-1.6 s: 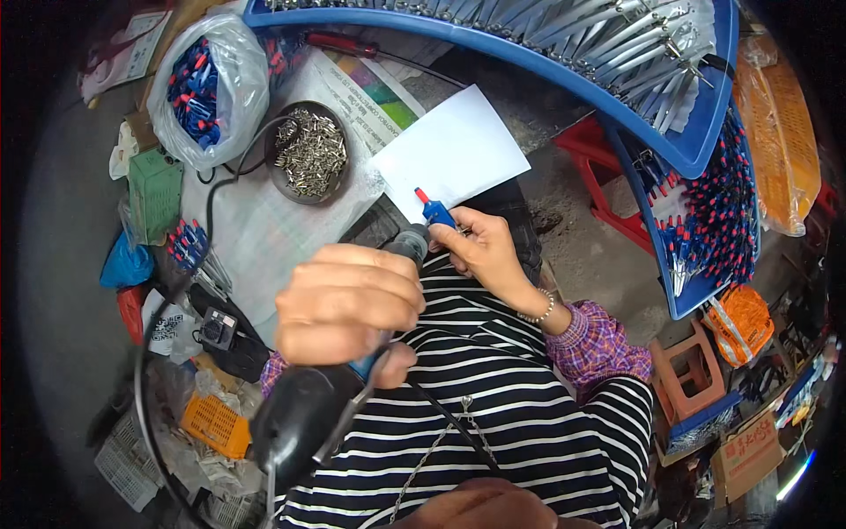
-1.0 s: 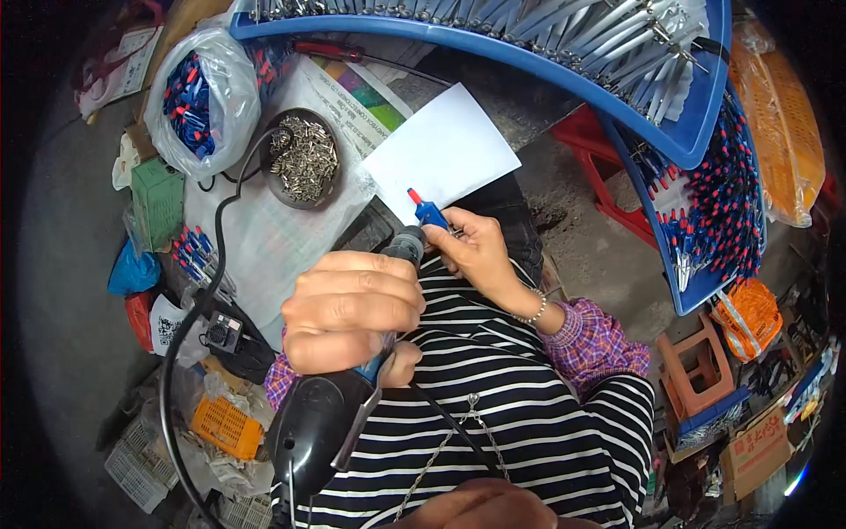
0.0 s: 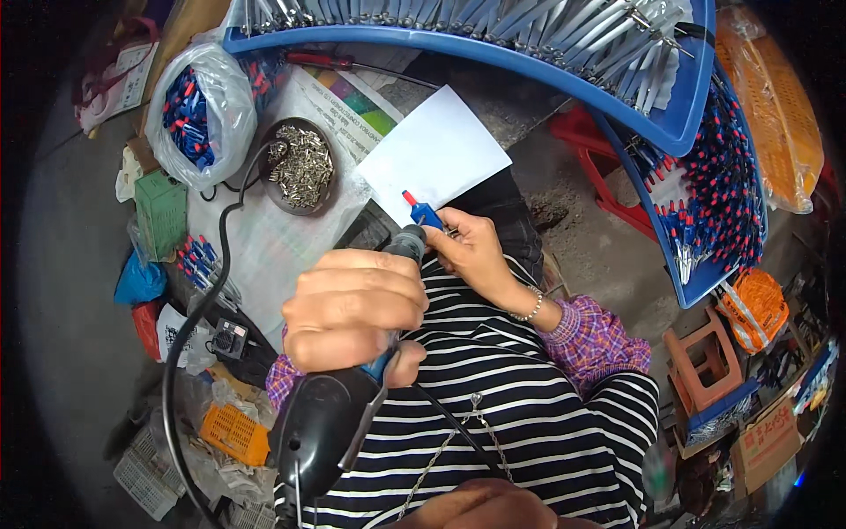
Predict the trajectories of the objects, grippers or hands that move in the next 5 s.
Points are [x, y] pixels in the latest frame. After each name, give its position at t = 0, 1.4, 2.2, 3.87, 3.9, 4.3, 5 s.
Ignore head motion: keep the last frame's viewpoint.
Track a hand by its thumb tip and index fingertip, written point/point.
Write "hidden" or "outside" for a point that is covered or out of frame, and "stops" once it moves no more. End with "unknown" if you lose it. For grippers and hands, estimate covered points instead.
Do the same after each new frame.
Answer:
black and blue corded electric screwdriver: [357, 360] [262, 338] [275, 340] [290, 361] [289, 361] [256, 364] [317, 350]
metal drawing compass with blue and red head: [430, 220] [737, 251] hidden hidden hidden hidden hidden
metal drawing compass with blue and red head: hidden hidden hidden [200, 274] [194, 274] [434, 174] [433, 216]
left hand: [432, 358]/[377, 339] [268, 363]/[232, 320] [304, 360]/[273, 318] [321, 373]/[301, 354] [319, 376]/[300, 356] [296, 390]/[266, 340] [383, 380]/[319, 333]
right hand: [421, 232]/[422, 238] [723, 248]/[732, 228] [726, 255]/[734, 239] [206, 263]/[190, 264] [203, 265]/[184, 265] [430, 188]/[418, 170] [427, 226]/[428, 235]

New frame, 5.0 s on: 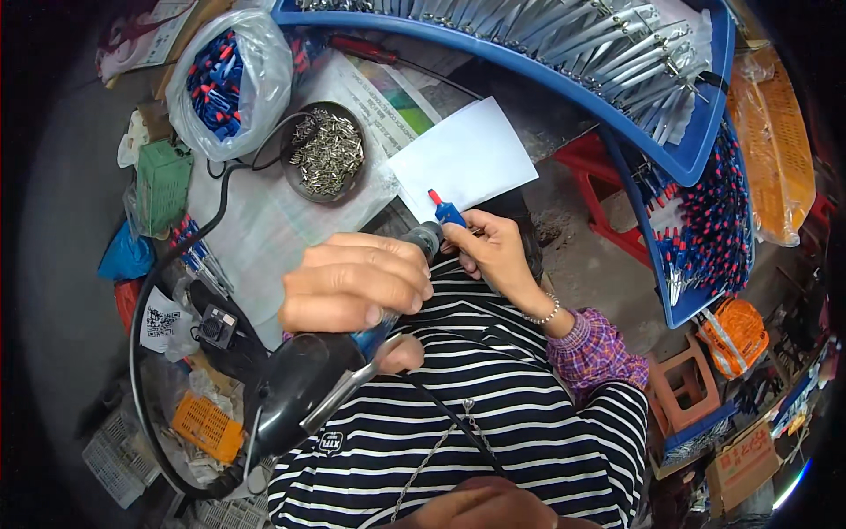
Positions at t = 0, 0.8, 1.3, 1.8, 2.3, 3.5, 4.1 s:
black and blue corded electric screwdriver: [357, 333] [359, 328] [355, 330] [374, 328] [388, 342] [406, 344] [387, 320]
left hand: [421, 369]/[367, 314] [416, 365]/[361, 313] [418, 373]/[356, 324] [442, 352]/[386, 325] [457, 340]/[401, 325] [469, 348]/[426, 325] [432, 344]/[384, 309]
right hand: [446, 229]/[444, 238] [441, 236]/[438, 238] [440, 238]/[438, 240] [438, 238]/[438, 242] [438, 235]/[440, 242] [435, 236]/[438, 238] [428, 227]/[432, 234]

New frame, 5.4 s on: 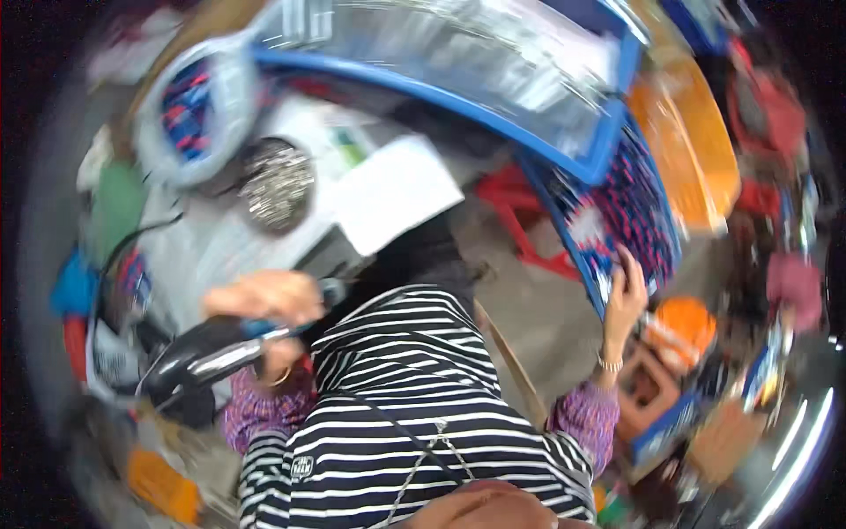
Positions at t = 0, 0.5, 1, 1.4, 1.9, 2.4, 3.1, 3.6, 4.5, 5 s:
black and blue corded electric screwdriver: [238, 340] [289, 356] [271, 346] [271, 358] [226, 367] [289, 329] [327, 335] [333, 324] [334, 331] [347, 319]
metal drawing compass with blue and red head: hidden hidden hidden [143, 272] [423, 210] [390, 251] [380, 255] [375, 250] [383, 251] [374, 251]
left hand: [296, 355]/[260, 310] [325, 384]/[298, 360] [298, 367]/[283, 352] [299, 382]/[278, 350] [272, 393]/[245, 346] [354, 359]/[307, 301] [390, 341]/[348, 316] [388, 336]/[342, 298] [394, 343]/[351, 303] [401, 329]/[359, 295]
right hand: [621, 270]/[621, 251] [167, 227]/[144, 242] [159, 269]/[149, 276] [151, 265]/[135, 261] [418, 218]/[412, 211] [383, 257]/[381, 266] [372, 264]/[373, 272] [367, 258]/[366, 268] [377, 261]/[376, 272] [368, 257]/[367, 267]

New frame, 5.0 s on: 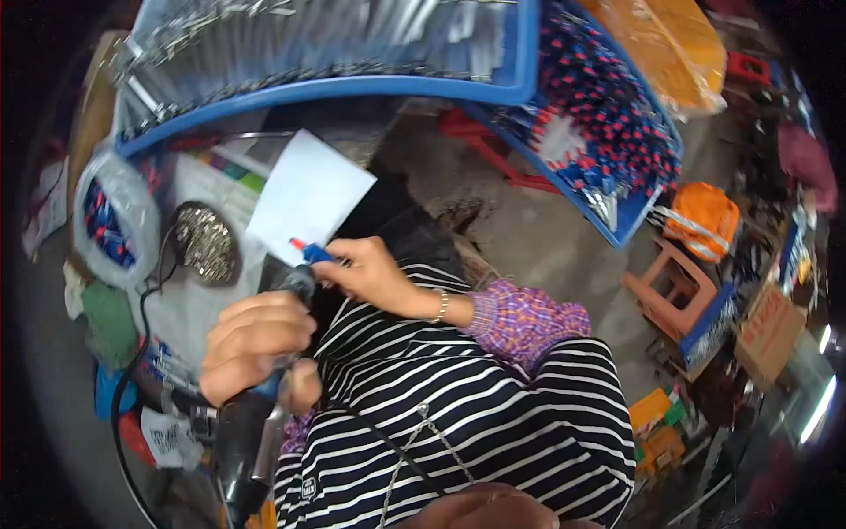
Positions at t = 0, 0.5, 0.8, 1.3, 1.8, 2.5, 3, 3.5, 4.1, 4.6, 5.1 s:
black and blue corded electric screwdriver: [259, 391] [237, 391] [201, 399] [214, 395] [225, 405] [276, 388] [268, 377] [258, 403] [223, 414] [236, 403] [239, 396]
metal drawing compass with blue and red head: [321, 258] [326, 249] [597, 166] hidden hidden hidden hidden hidden hidden hidden hidden
metal drawing compass with blue and red head: hidden hidden hidden hidden hidden hidden [171, 334] [105, 368] [362, 252] [334, 247] [332, 253]
left hand: [321, 374]/[260, 366] [258, 394]/[216, 372] [213, 416]/[177, 390] [236, 398]/[200, 369] [269, 402]/[229, 378] [306, 408]/[287, 396] [296, 397]/[277, 385] [288, 420]/[269, 407] [271, 422]/[229, 385] [296, 412]/[231, 377] [312, 399]/[246, 367]
right hand: [316, 267]/[321, 276] [320, 258]/[329, 267] [579, 176]/[583, 157] [621, 197]/[630, 179] [611, 167]/[601, 144] [140, 337]/[140, 350] [158, 323]/[157, 331] [109, 366]/[91, 365] [350, 263]/[341, 249] [328, 259]/[335, 268] [327, 265]/[332, 272]

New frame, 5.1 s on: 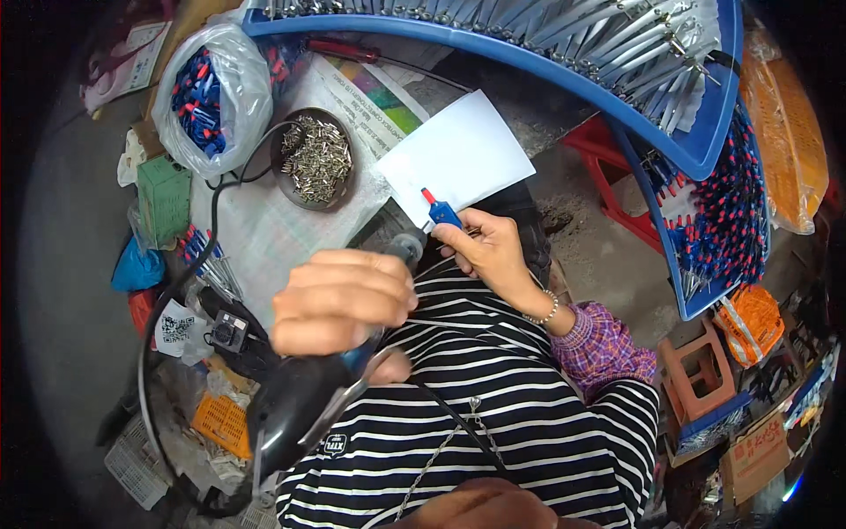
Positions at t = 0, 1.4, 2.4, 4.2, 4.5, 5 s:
black and blue corded electric screwdriver: [333, 354] [353, 358] [394, 360] [292, 340] [291, 334] [275, 337]
metal drawing compass with blue and red head: [447, 220] [446, 218] [439, 219] [694, 158] [669, 156] hidden
left hand: [414, 377]/[360, 327] [435, 365]/[373, 329] [457, 353]/[414, 338] [322, 353]/[283, 314] [319, 349]/[291, 309] [318, 343]/[287, 312]
right hand: [439, 230]/[439, 238] [437, 229]/[438, 240] [429, 229]/[429, 236] [695, 152]/[693, 147] [682, 155]/[686, 151] [679, 170]/[688, 158]

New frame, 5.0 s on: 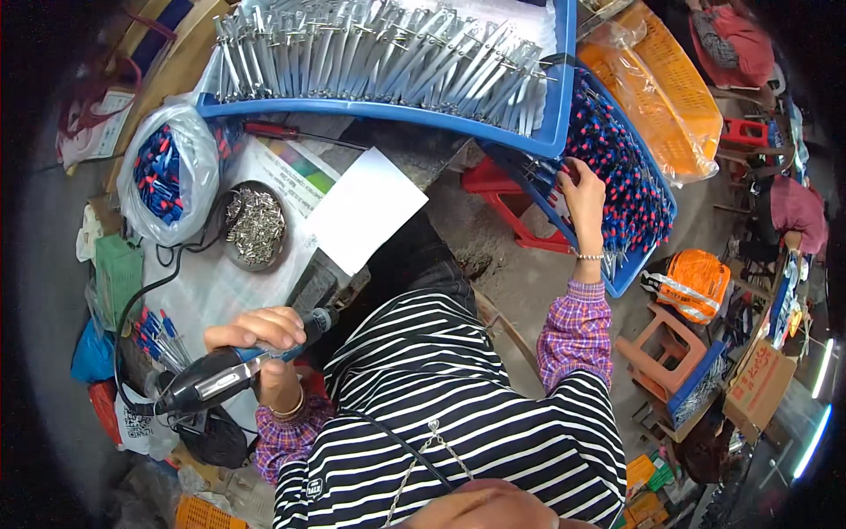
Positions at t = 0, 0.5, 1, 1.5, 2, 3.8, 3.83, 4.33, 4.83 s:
black and blue corded electric screwdriver: [238, 362] [240, 365] [293, 354] [292, 374] [297, 373] [263, 420] [260, 421] [238, 384] [281, 362]
metal drawing compass with blue and red head: hidden hidden hidden hidden hidden [109, 311] [96, 308] [399, 256] [370, 261]
left hand: [276, 365]/[246, 340] [279, 366]/[250, 339] [342, 372]/[291, 335] [325, 394]/[306, 383] [320, 388]/[306, 378] [296, 420]/[271, 404] [294, 424]/[269, 406] [293, 396]/[254, 350] [345, 372]/[288, 331]
right hand: [564, 172]/[570, 160] [574, 179]/[575, 171] [517, 170]/[502, 155] [144, 310]/[135, 321] [164, 342]/[162, 345] [125, 326]/[107, 302] [109, 326]/[90, 293] [393, 263]/[387, 263] [368, 270]/[368, 281]

